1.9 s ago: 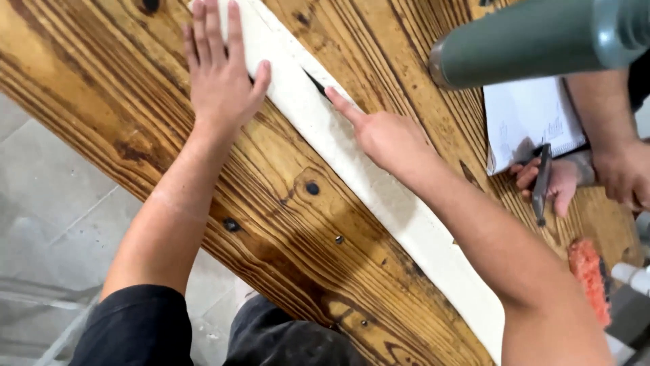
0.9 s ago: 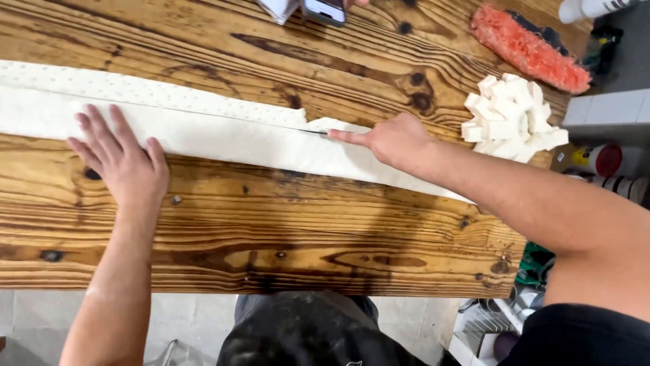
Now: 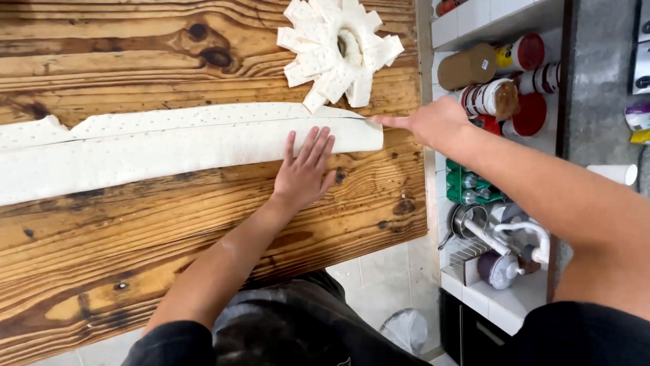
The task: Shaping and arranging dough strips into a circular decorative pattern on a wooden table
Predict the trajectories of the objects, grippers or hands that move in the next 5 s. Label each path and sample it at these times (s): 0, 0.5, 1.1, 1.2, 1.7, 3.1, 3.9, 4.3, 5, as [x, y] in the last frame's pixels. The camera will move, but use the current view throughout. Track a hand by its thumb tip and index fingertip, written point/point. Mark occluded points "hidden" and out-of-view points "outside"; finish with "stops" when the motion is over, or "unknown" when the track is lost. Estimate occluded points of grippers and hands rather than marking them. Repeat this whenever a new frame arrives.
black kitchen knife: [363, 119] [403, 123] [328, 132] [325, 135] [272, 198] [66, 196] outside outside outside
left hand: [334, 175]/[333, 140] [356, 180]/[354, 151] [280, 170]/[264, 140] [280, 164]/[264, 134] [219, 150]/[212, 132] [77, 219]/[51, 200] outside outside outside
right hand: [423, 127]/[379, 121] [407, 157]/[397, 130] [345, 136]/[337, 125] [344, 138]/[336, 126] [281, 190]/[289, 169] [168, 160]/[146, 150] outside outside outside

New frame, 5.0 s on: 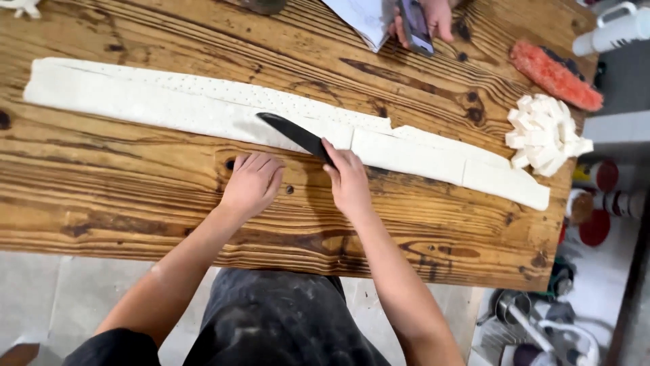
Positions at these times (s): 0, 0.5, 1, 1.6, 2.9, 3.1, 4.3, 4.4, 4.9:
black kitchen knife: [303, 137] [279, 124] [228, 155] [104, 142] [19, 145] stops
smooth folded dough piece: [127, 100] [127, 100] [127, 100] [127, 100] [3, 178] outside hidden hidden hidden
left hand: [282, 172]/[281, 169] [228, 142]/[223, 110] [164, 110]/[147, 81] [81, 94]/[17, 68] outside outside [161, 168]/[169, 156] [187, 162]/[194, 145] [225, 134]/[218, 106]
right hand: [327, 165]/[324, 140] [302, 139]/[297, 124] [222, 172]/[241, 150] [124, 192]/[133, 131] outside outside [153, 185]/[160, 170] [194, 180]/[197, 163] [317, 149]/[328, 127]

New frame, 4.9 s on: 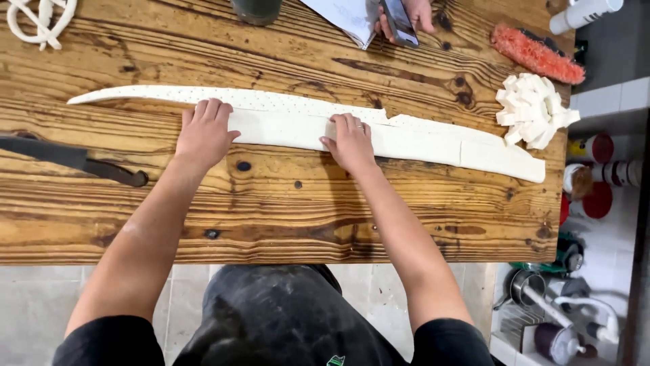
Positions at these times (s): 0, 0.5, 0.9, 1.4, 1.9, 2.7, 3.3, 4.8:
long folded dough piece: [279, 129] [286, 163] [270, 168] [266, 173] [262, 173] [202, 178] stops
medium folded dough piece: [408, 143] [408, 143] [408, 143] [408, 143] [408, 143] [412, 146] [415, 154] [403, 199]
left hand: [238, 135]/[229, 109] [214, 156]/[227, 160] [221, 158]/[235, 154] [228, 186]/[232, 170] [252, 190]/[252, 159] [386, 148]/[382, 124] [381, 170]/[383, 168] [393, 207]/[401, 199]
right hand: [324, 141]/[332, 119] [343, 172]/[327, 169] [323, 179]/[308, 172] [308, 204]/[297, 182] [309, 182]/[312, 162] [445, 154]/[454, 135] [468, 176]/[461, 175] [452, 214]/[444, 204]

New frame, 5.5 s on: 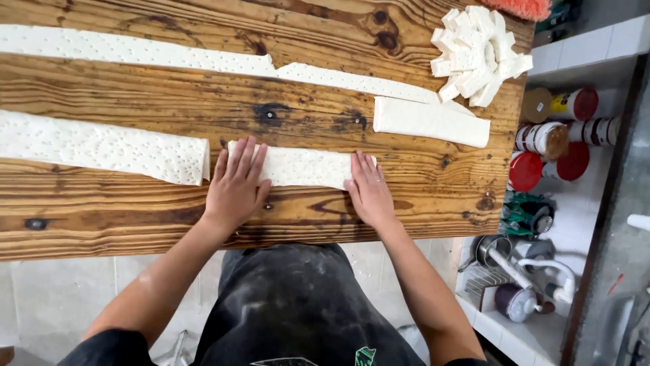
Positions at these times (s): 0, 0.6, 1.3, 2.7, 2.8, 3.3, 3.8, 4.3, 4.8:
long thin tapered dough strip: [229, 61] [229, 61] [229, 61] [229, 61] [229, 61] [229, 61] [229, 61] [229, 61] [264, 78]
medium folded dough piece: [303, 168] [288, 163] stops
short folded dough piece: [432, 121] [425, 120] [435, 157] [438, 187] [438, 186] [431, 182] [428, 179] [405, 188] [405, 188]
left hand: [270, 182]/[265, 147] [398, 124]/[394, 98] [411, 174]/[410, 172] [424, 196]/[429, 190] [431, 204]/[437, 191] [441, 198]/[443, 176] [432, 196]/[418, 167] [343, 263]/[336, 245] outside/[183, 358]
right hand: [349, 185]/[352, 158] [469, 134]/[482, 116] [490, 178]/[477, 174] [476, 204]/[467, 194] [476, 210]/[468, 194] [474, 196]/[473, 180] [476, 194]/[477, 174] [373, 145]/[369, 121] [294, 111]/[304, 81]

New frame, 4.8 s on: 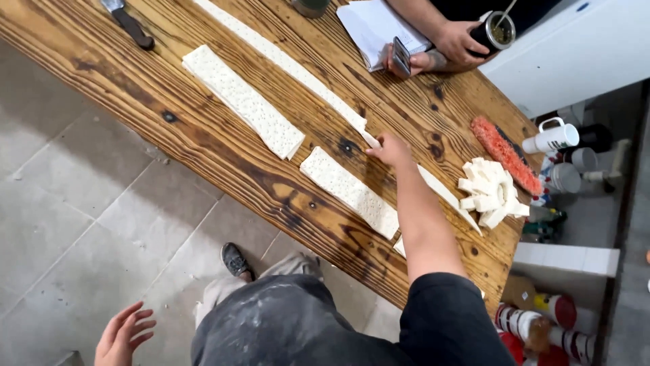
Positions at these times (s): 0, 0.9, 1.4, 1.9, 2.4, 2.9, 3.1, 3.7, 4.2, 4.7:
black kitchen knife: [124, 19] [124, 19] [124, 19] [124, 19] [124, 19] [124, 19] [108, 14] [236, 143] [313, 125] [319, 98]
long thin tapered dough strip: [357, 122] outside outside outside outside outside stops
long folded dough piece: [244, 102] [244, 102] [244, 102] [244, 102] [244, 102] [244, 102] [244, 102] [244, 102] [232, 115] [226, 116]
left hand: [134, 314]/[143, 305] [88, 152]/[105, 152] [59, 112]/[79, 117] outside/[23, 19] outside outside outside [131, 26]/[137, 10] [187, 69]/[175, 49] [218, 121]/[233, 93]
right hand: [367, 148]/[379, 137] outside [169, 1]/outside [174, 13]/[197, 4] outside outside [84, 7]/outside [211, 142]/[227, 151] [282, 130]/[298, 141] [298, 119]/[315, 109]

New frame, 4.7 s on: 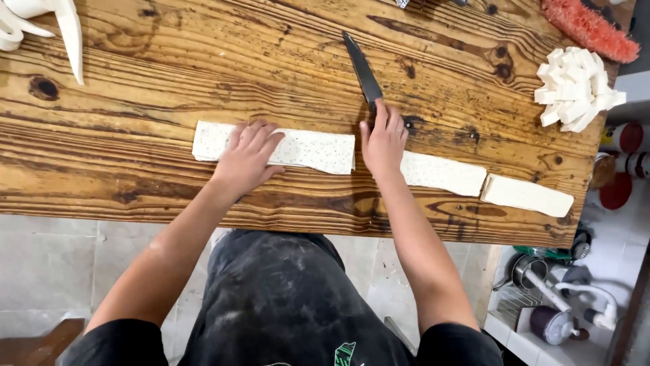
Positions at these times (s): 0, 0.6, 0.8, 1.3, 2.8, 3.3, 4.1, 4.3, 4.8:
black kitchen knife: [367, 81] [369, 85] [369, 85] [369, 85] [369, 85] [367, 79] [326, 148] [249, 192] [196, 168]
left hand: [284, 172]/[282, 134] [341, 171]/[346, 138] [344, 160]/[348, 137] [347, 169]/[356, 154] [284, 190]/[291, 161] [268, 176]/[269, 148] [206, 164]/[207, 152] [198, 161]/[195, 147] [176, 152]/[178, 152]
right hand: [359, 126]/[373, 105] [353, 173]/[353, 160] [353, 163]/[354, 160] [349, 174]/[351, 170] [332, 172]/[326, 149] [360, 132]/[374, 107] [313, 173]/[315, 162] [243, 211]/[257, 186] [194, 206]/[207, 169]

